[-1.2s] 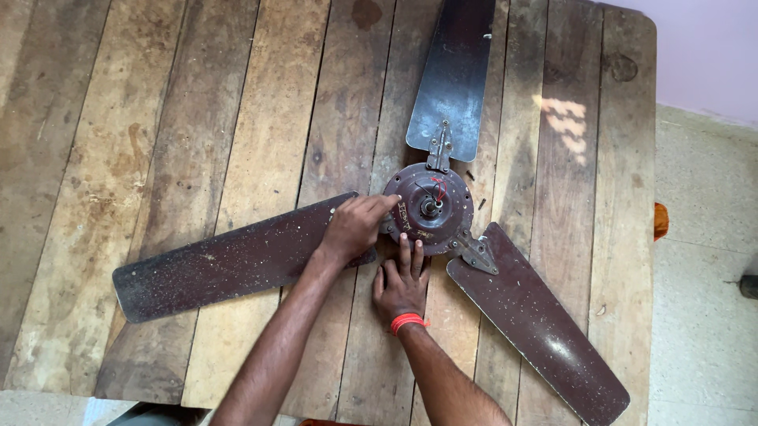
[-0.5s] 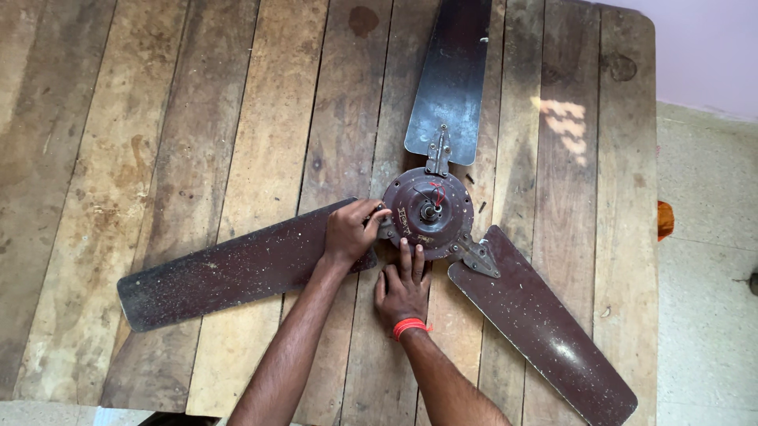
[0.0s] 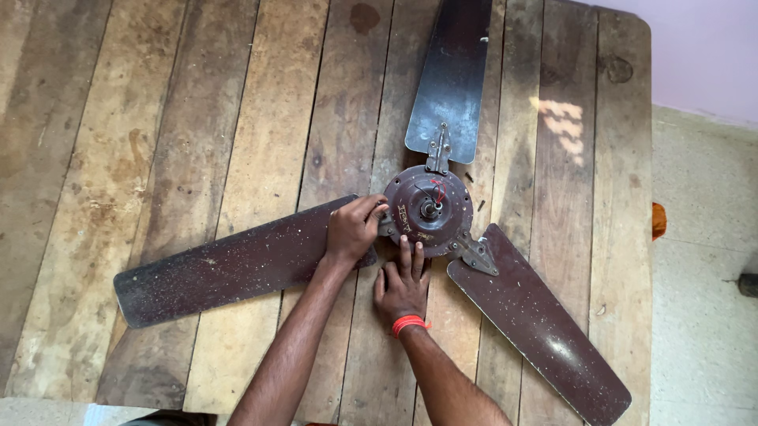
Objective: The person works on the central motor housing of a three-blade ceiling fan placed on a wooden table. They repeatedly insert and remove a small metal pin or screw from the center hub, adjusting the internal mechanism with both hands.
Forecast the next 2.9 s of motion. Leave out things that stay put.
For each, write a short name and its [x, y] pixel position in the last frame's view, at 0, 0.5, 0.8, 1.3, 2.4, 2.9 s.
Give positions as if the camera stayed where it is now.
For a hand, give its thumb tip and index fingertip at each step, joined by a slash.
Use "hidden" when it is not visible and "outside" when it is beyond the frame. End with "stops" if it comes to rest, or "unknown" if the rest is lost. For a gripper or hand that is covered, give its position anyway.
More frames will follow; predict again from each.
small metal screw: [386, 204] [389, 203] [384, 208] [386, 228] [395, 224] [400, 222]
left hand: [386, 204]/[385, 197] [387, 203]/[386, 196] [386, 212]/[380, 203] [377, 230]/[388, 216] [396, 229]/[394, 219] [392, 229]/[397, 216]

